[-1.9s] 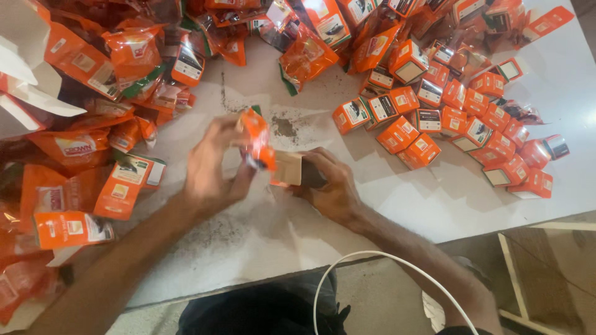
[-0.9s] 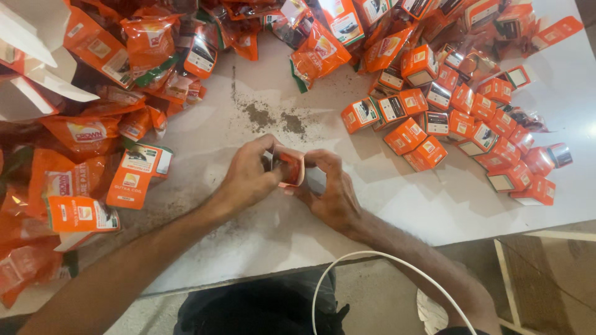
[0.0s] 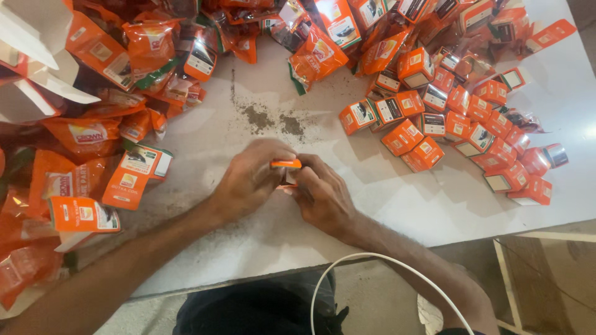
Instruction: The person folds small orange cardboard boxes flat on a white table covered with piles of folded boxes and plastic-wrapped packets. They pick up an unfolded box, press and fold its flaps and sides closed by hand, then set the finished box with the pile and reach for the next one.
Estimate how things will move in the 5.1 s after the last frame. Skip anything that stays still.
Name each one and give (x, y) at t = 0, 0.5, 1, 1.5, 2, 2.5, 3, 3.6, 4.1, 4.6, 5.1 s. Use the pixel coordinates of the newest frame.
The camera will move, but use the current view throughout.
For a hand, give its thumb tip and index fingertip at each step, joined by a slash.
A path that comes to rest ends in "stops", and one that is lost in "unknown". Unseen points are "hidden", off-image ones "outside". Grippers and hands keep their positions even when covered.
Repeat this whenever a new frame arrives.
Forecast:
small orange cardboard box: (286, 172) (296, 176) (336, 134) (419, 95) stops
small orange cardboard box: (339, 23) (339, 23) (339, 23) (336, 10) (348, 108) (299, 175) (291, 172) (270, 165) (267, 173) (269, 177) (275, 186)
orange plastic packet: (316, 59) (316, 59) (316, 59) (316, 58) (280, 107) (274, 187) (279, 170) (268, 162) hidden hidden hidden
left hand: (282, 175)/(287, 159) (283, 190)/(281, 181) (274, 196)/(276, 171) (317, 98)/(315, 57) (282, 119)/(281, 101) (264, 203)/(265, 192) (280, 181)/(284, 164) (262, 163)/(265, 156) (268, 161)/(271, 160) (269, 166)/(266, 168) (272, 204)/(276, 176)
right hand: (290, 191)/(295, 173) (289, 192)/(305, 170) (329, 144)/(350, 117) (316, 17)/outside (342, 120)/(339, 84) (291, 191)/(285, 157) (286, 194)/(286, 159) (280, 193)/(287, 155) (282, 196)/(277, 162) (281, 198)/(274, 170) (287, 201)/(296, 167)

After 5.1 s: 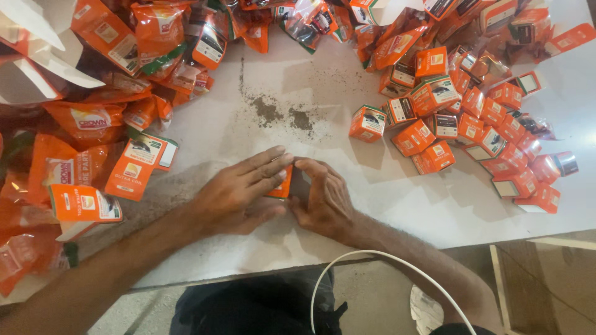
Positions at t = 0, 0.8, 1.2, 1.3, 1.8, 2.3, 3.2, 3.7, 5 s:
small orange cardboard box: (435, 95) (435, 95) (463, 89) (491, 80) stops
small orange cardboard box: (281, 181) (285, 175) (387, 110) (413, 100) (420, 95) stops
small orange cardboard box: (380, 8) (380, 8) (380, 8) (380, 8) (361, 11) (346, 137) (304, 154) (288, 155) (293, 158)
orange plastic packet: (307, 23) (307, 23) (307, 23) (307, 23) (307, 23) (299, 75) (266, 161) (286, 159) hidden
left hand: (277, 200)/(283, 172) (265, 200)/(271, 187) (261, 191)/(267, 176) (262, 189)/(268, 173) (307, 135)/(314, 113) (297, 82)/(305, 58) (272, 170)/(257, 166) (281, 174)/(277, 163) (283, 172)/(287, 161)
right hand: (291, 196)/(304, 163) (283, 180)/(287, 138) (375, 116)/(399, 84) (399, 107)/(423, 71) (357, 20)/outside (354, 110)/(340, 104) (293, 175)/(299, 137) (284, 180)/(291, 141) (291, 175)/(311, 150)

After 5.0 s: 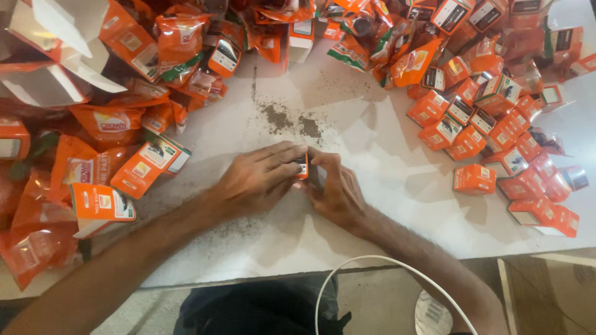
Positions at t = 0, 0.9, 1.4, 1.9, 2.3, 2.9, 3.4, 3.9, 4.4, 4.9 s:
small orange cardboard box: (302, 166) (375, 83) stops
small orange cardboard box: hidden hidden (307, 170) (315, 142) (318, 149) (311, 167) (308, 164) (295, 158) (292, 164) (301, 164)
orange plastic packet: (205, 88) (205, 88) (205, 88) (229, 111) (249, 130) (281, 159) (306, 169) (296, 162) hidden hidden
orange plastic packet: hidden hidden hidden (251, 97) (264, 98) (273, 98) stops
orange plastic packet: (181, 45) (181, 45) (181, 45) (205, 67) (221, 101) stops
left hand: (292, 179)/(296, 168) (76, 34)/(71, 26) (269, 178)/(291, 160) (239, 142)/(256, 103) (262, 141)/(266, 107) (277, 181)/(271, 160) (302, 180)/(303, 163) (296, 154)/(286, 144) (292, 161)/(289, 157) (290, 178)/(294, 164)
right hand: (300, 183)/(319, 159) (289, 169)/(307, 128) (308, 186)/(293, 155) (308, 163)/(316, 134) (305, 167)/(323, 138) (300, 185)/(313, 156) (301, 186)/(313, 157) (300, 184)/(313, 149) (301, 186)/(299, 166) (300, 181)/(316, 158)

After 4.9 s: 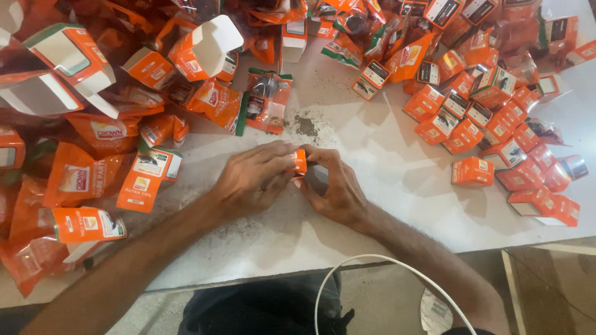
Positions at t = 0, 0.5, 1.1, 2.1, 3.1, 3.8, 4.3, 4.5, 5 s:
small orange cardboard box: (299, 163) (312, 143) (401, 93) stops
small orange cardboard box: (202, 51) (202, 51) (332, 141) (306, 157) (299, 161) (304, 162) (316, 127) (369, 92) (414, 118)
small orange cardboard box: (344, 5) (344, 5) (344, 5) (344, 5) (344, 5) (344, 5) (344, 5) outside (408, 79)
orange plastic packet: (267, 100) (267, 100) (267, 88) (305, 162) hidden hidden hidden hidden hidden
left hand: (288, 178)/(292, 164) (276, 164)/(284, 130) (320, 118)/(291, 96) (297, 169)/(295, 158) (303, 157)/(297, 151) (296, 185)/(293, 171) (303, 145)/(307, 121) (346, 49)/outside (377, 106)/(403, 73)
right hand: (299, 180)/(314, 157) (321, 161)/(313, 144) (315, 157)/(339, 122) (298, 180)/(303, 143) (301, 179)/(307, 155) (304, 180)/(313, 145) (318, 142)/(326, 104) (363, 106)/(384, 70) (378, 111)/(382, 87)

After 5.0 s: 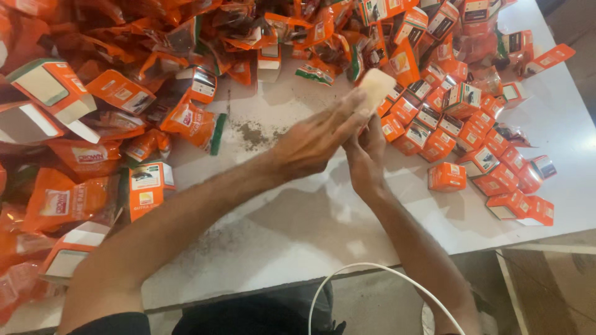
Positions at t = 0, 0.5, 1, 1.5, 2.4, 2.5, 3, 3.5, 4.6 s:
small orange cardboard box: (374, 95) (315, 133) (302, 164) (299, 163) (285, 159) (284, 161) (291, 163) (286, 166) (344, 99)
small orange cardboard box: (269, 61) (269, 61) (269, 61) (269, 61) (269, 61) (269, 61) (269, 61) (269, 61) (293, 160)
orange plastic packet: (317, 72) (319, 74) (294, 164) (289, 160) hidden hidden hidden hidden hidden
orange plastic packet: (195, 124) (195, 124) (195, 124) (195, 124) (195, 124) (195, 124) (195, 124) (195, 124) (216, 124)
left hand: (350, 121)/(369, 90) (314, 99)/(328, 76) (282, 174)/(285, 156) (293, 179)/(291, 159) (283, 156)/(283, 154) (282, 158)/(284, 147) (284, 174)/(284, 165) (285, 193)/(286, 172) (224, 148)/(238, 126)
right hand: (352, 125)/(356, 103) (314, 155)/(323, 129) (296, 181)/(294, 153) (293, 186)/(295, 151) (292, 179)/(291, 158) (291, 180)/(294, 158) (299, 178)/(309, 156) (293, 178)/(295, 150) (292, 180)/(297, 147)

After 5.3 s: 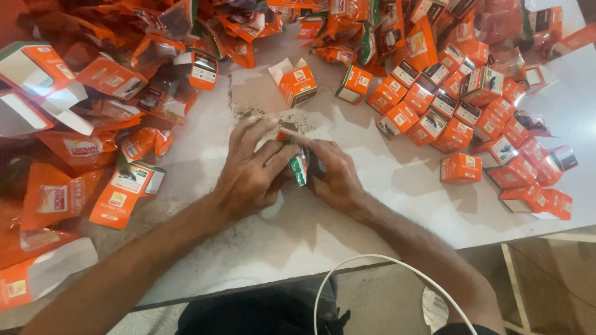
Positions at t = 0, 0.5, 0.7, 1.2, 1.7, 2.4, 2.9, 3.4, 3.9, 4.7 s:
small orange cardboard box: (304, 156) (288, 150) (289, 148) (289, 155) (297, 157) (461, 72) stops
small orange cardboard box: (296, 84) (296, 84) (296, 84) (296, 84) (296, 84) (350, 97) (319, 125) (304, 156) (297, 153) (288, 155)
orange plastic packet: (295, 160) (288, 152) (283, 148) hidden hidden hidden hidden hidden hidden hidden
orange plastic packet: (333, 53) (333, 53) (333, 53) (333, 53) (333, 53) (333, 53) (322, 61) (297, 162) (298, 158) hidden
left hand: (288, 173)/(296, 147) (294, 148)/(299, 132) (285, 147)/(291, 133) (283, 149)/(290, 139) (290, 172)/(288, 164) (329, 125)/(352, 92) (330, 88)/(342, 66) (281, 169)/(277, 167) (283, 164)/(279, 144) (283, 149)/(280, 148)
right hand: (298, 174)/(298, 140) (295, 174)/(310, 132) (300, 174)/(300, 139) (298, 173)/(301, 151) (296, 174)/(311, 141) (345, 119)/(353, 95) (317, 148)/(333, 111) (296, 175)/(296, 146) (291, 179)/(294, 147) (295, 177)/(294, 152)

